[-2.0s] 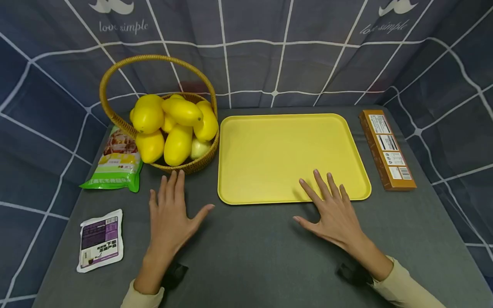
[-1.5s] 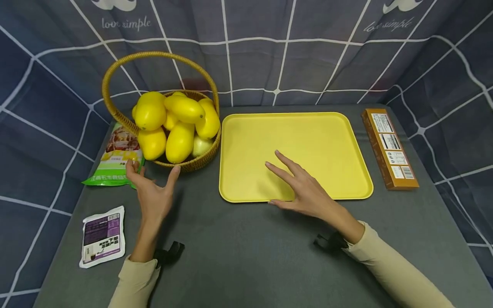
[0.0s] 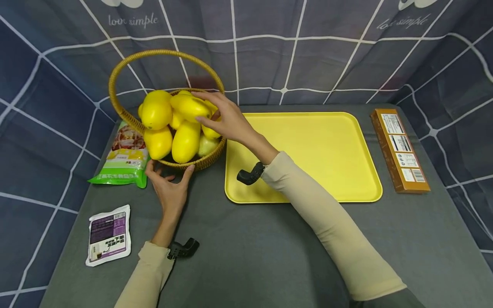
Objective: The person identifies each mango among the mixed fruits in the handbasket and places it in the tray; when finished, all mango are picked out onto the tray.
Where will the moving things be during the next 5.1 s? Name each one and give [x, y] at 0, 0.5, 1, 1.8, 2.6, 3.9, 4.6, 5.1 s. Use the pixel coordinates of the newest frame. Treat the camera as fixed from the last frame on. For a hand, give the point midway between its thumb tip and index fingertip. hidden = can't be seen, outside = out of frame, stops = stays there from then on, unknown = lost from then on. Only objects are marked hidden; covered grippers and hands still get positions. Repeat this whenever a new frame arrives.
yellow mango: [190, 107] [192, 109] [191, 110] [191, 111] [211, 113] [251, 127] [249, 130] [248, 131]
right hand: [191, 104] [190, 107] [188, 111] [186, 113] [210, 119] [248, 132] [245, 135] [245, 134]

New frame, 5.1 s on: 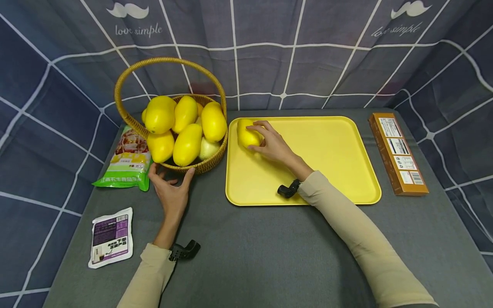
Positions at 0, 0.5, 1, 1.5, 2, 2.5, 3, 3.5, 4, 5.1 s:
yellow mango: [213, 121] [213, 121] [213, 121] [209, 120] [209, 120] [214, 120] [233, 119] [262, 117] [277, 126] [275, 132]
right hand: [245, 137] [246, 131] [213, 126] [206, 127] [205, 126] [211, 128] [229, 129] [258, 125] [273, 131] [271, 136]

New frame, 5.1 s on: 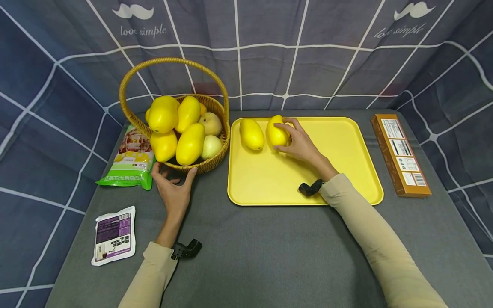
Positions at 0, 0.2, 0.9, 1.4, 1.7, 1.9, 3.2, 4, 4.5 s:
yellow mango: [190, 144] [190, 144] [190, 144] [190, 144] [190, 144] [190, 144] [190, 144] [211, 142] [236, 156]
right hand: [273, 136] [273, 136] [275, 134] [232, 139] [201, 149] [192, 148] [183, 146] [205, 146] [232, 162]

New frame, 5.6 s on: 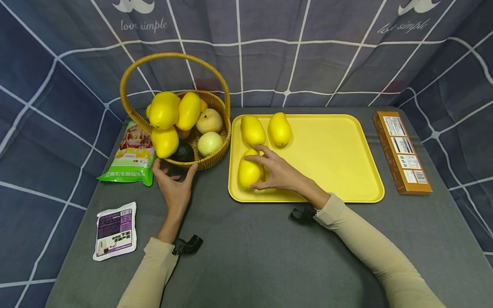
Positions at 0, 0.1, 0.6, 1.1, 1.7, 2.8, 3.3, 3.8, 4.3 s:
right hand: [245, 174] [245, 174] [246, 174] [248, 175] [242, 166] [188, 128] [159, 113] [148, 114] [150, 114]

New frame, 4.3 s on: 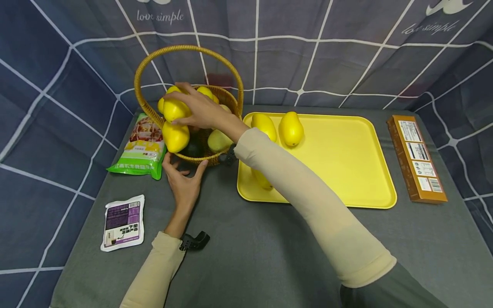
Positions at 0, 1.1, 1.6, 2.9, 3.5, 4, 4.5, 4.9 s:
yellow mango: [176, 106] [202, 111] [219, 120] [297, 158] [301, 169] stops
right hand: [163, 109] [192, 118] [210, 128] [289, 167] [293, 173] [294, 175] stops

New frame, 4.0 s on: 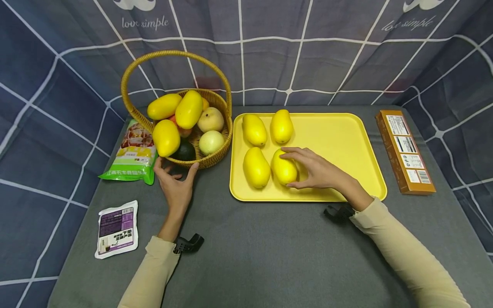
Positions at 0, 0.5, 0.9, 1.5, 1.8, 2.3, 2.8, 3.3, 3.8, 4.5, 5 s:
yellow mango: [284, 167] [283, 166] [282, 166] [271, 163] stops
yellow mango: [166, 138] [166, 138] [166, 138] [166, 138] [166, 138] [166, 138] [166, 138] [166, 138] [165, 137] [166, 137] [178, 135]
right hand: [283, 173] [282, 173] [280, 175] [274, 171] [261, 158] [221, 149] [195, 149] [174, 144] [159, 142] [158, 141] [173, 140]

